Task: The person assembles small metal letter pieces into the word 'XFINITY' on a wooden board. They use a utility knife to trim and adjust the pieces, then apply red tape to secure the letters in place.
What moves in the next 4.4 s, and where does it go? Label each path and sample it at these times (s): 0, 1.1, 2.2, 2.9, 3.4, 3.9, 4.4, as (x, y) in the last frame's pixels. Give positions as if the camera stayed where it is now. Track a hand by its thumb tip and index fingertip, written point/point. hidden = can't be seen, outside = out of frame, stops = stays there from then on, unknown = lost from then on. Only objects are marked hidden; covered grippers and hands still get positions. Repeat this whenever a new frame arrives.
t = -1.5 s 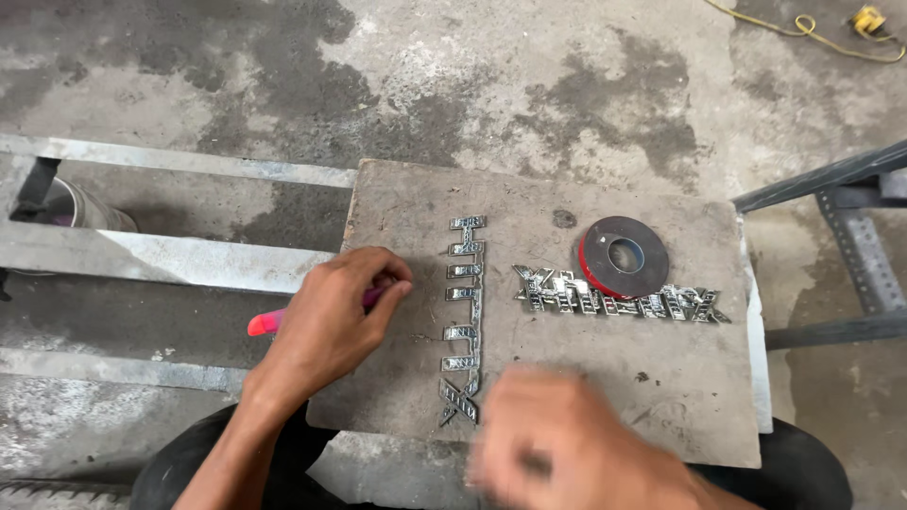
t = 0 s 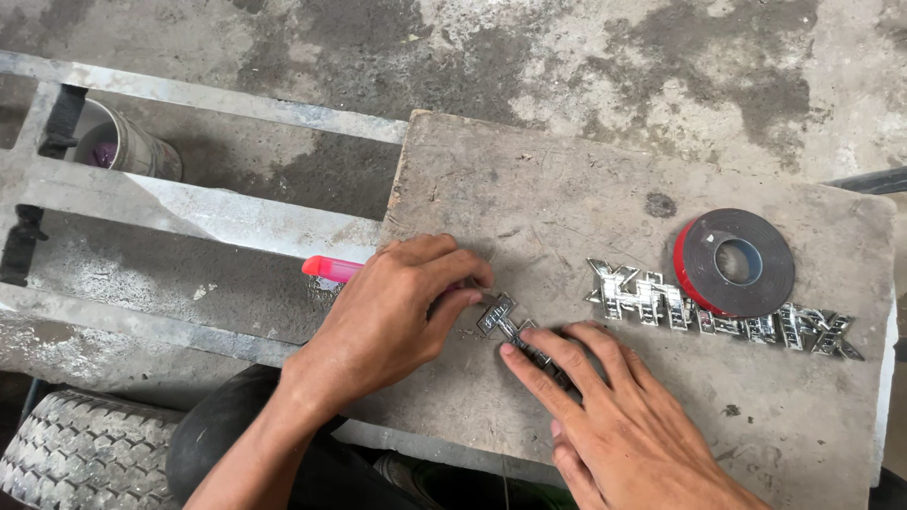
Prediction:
left hand: (474, 296)/(480, 286) (471, 323)/(476, 316) stops
right hand: (560, 448)/(517, 352) (574, 436)/(512, 365) (570, 437)/(520, 374) (572, 437)/(518, 370) stops

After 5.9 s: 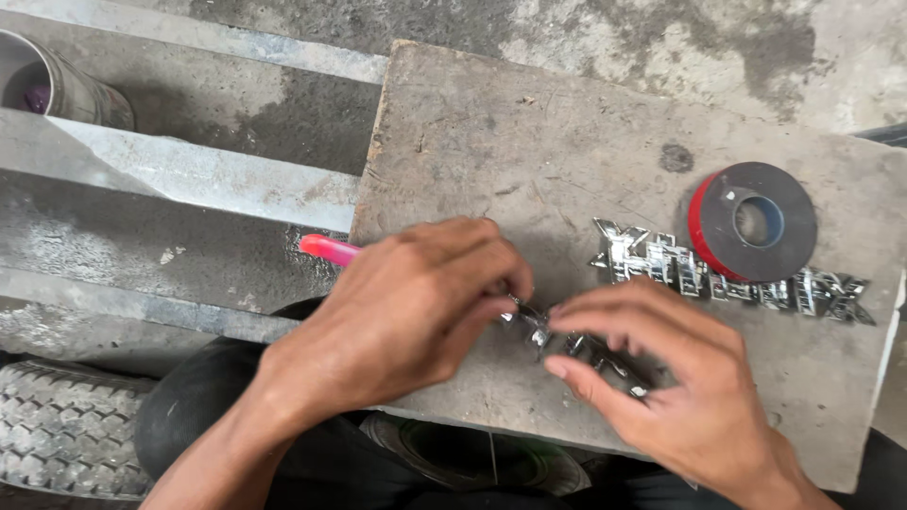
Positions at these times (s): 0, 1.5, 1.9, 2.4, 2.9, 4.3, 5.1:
pink utility knife: (340, 252) (317, 249) (242, 295) (332, 261) (338, 261) stops
chrome HILUX letter emblem: (581, 347) (599, 387) (551, 329) (538, 278) (533, 266) stops
left hand: (509, 305)/(515, 290) (487, 301)/(493, 288) (451, 292)/(451, 277) (487, 302)/(489, 284) (482, 298)/(490, 279) (483, 283)/(491, 269) (483, 286)/(493, 275)
right hand: (554, 371)/(558, 326) (587, 418)/(558, 395) (613, 388)/(588, 346) (526, 393)/(523, 332) (517, 404)/(523, 325) (513, 392)/(522, 326) (517, 400)/(524, 334)

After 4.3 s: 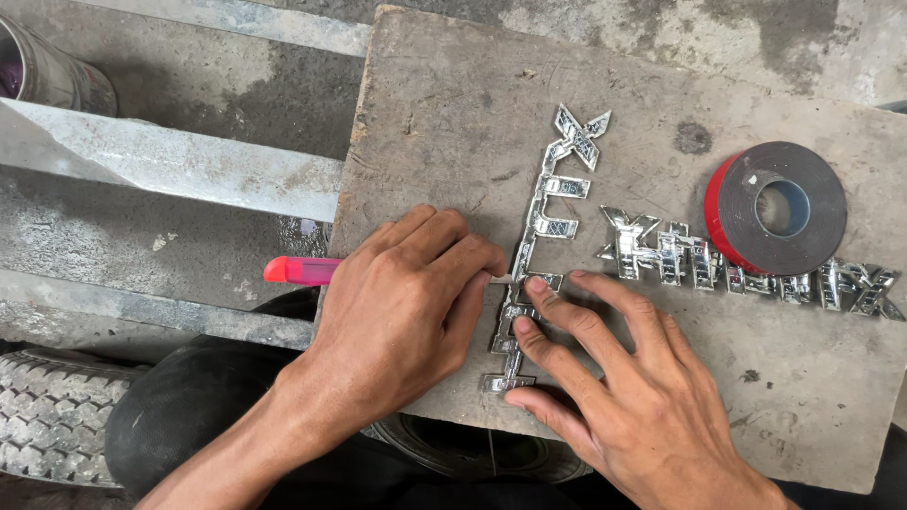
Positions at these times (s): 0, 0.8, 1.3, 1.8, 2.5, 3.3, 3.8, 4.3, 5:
left hand: (479, 284)/(487, 268) (480, 287)/(489, 274) (473, 288)/(484, 279) (479, 290)/(486, 282) (478, 282)/(486, 274) (478, 299)/(483, 294) (485, 288)/(492, 277) stops

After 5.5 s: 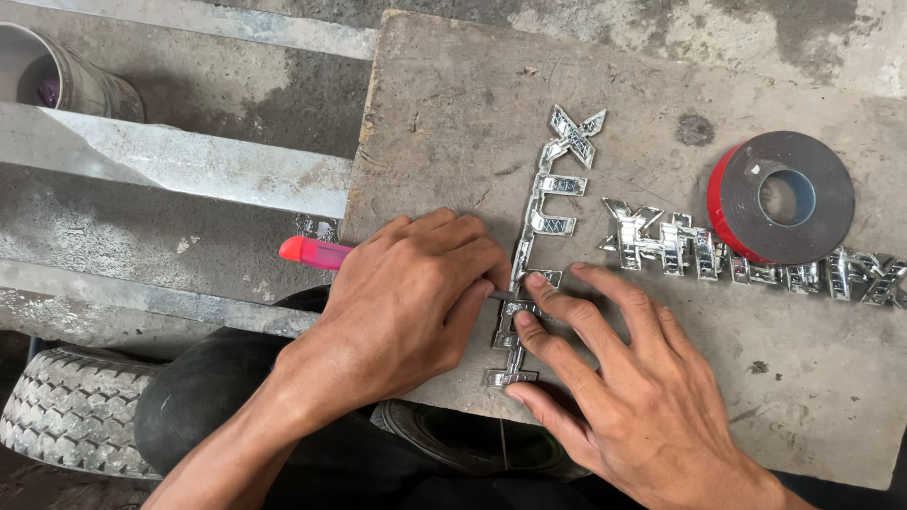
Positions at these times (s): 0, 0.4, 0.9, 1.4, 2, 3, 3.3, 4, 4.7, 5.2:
pink utility knife: (329, 256) (327, 267) (328, 270) (327, 265) (329, 268) (344, 246) (337, 238) (341, 222) hidden hidden
chrome HILUX letter emblem: (533, 256) (534, 255) (535, 254) (535, 253) (535, 256) (530, 256) (528, 246) (511, 225) (507, 216) (509, 215)
left hand: (482, 291)/(489, 283) (481, 288)/(488, 280) (485, 280)/(488, 269) (485, 290)/(489, 283) (484, 278)/(494, 266) (476, 295)/(509, 261) (456, 275)/(494, 252) (475, 261)/(487, 243) (517, 233)/(499, 228) (507, 222)/(487, 229)
right hand: (513, 397)/(524, 323) (514, 396)/(525, 323) (514, 395)/(524, 319) (515, 394)/(525, 318) (517, 397)/(528, 325) (515, 386)/(526, 322) (531, 346)/(517, 312) (514, 285)/(528, 266) (526, 254)/(533, 259) (526, 257)/(533, 257)

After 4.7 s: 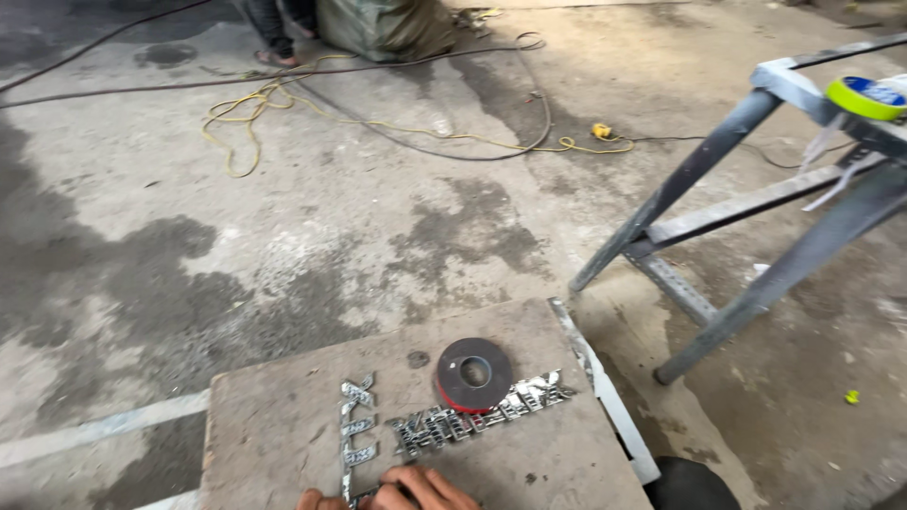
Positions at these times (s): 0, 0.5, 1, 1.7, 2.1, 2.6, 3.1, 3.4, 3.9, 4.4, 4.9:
left hand: (374, 487)/(357, 491) (364, 482)/(348, 498) outside outside outside outside outside outside/(340, 490) outside/(342, 504) (327, 487)/(328, 467) outside/(342, 490)
right hand: (380, 501)/(388, 502) (379, 504)/(386, 500) outside outside outside outside outside outside outside outside outside

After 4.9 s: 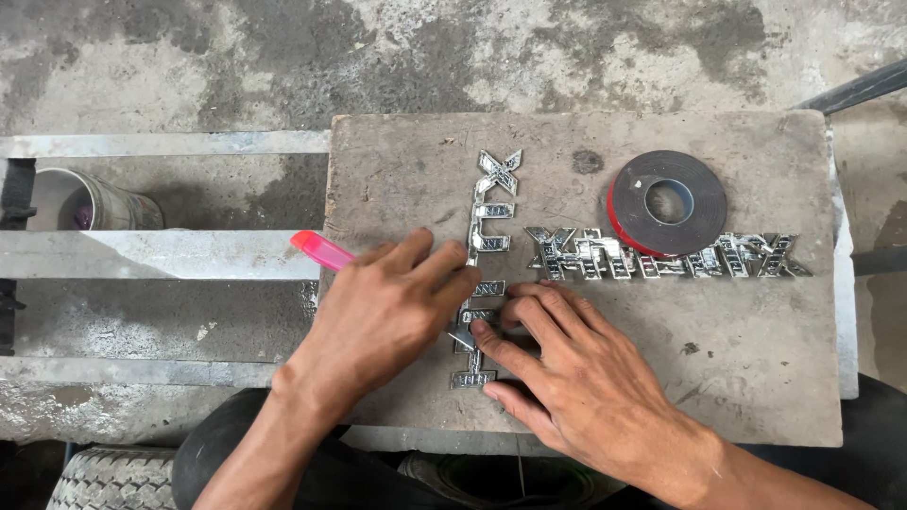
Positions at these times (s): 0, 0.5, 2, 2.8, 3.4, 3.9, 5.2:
pink utility knife: (333, 256) (342, 262) (346, 266) (266, 283) (299, 306) (255, 282) (339, 278)
left hand: (445, 295)/(463, 275) (448, 303)/(456, 287) (447, 295)/(451, 284) (412, 286)/(393, 285) (431, 290)/(445, 280) (369, 224)/(389, 227) (472, 322)/(467, 275)
right hand: (488, 393)/(478, 329) (489, 395)/(493, 345) (496, 394)/(488, 341) (550, 326)/(542, 307) (503, 370)/(483, 330) (511, 353)/(496, 329) (515, 370)/(483, 332)

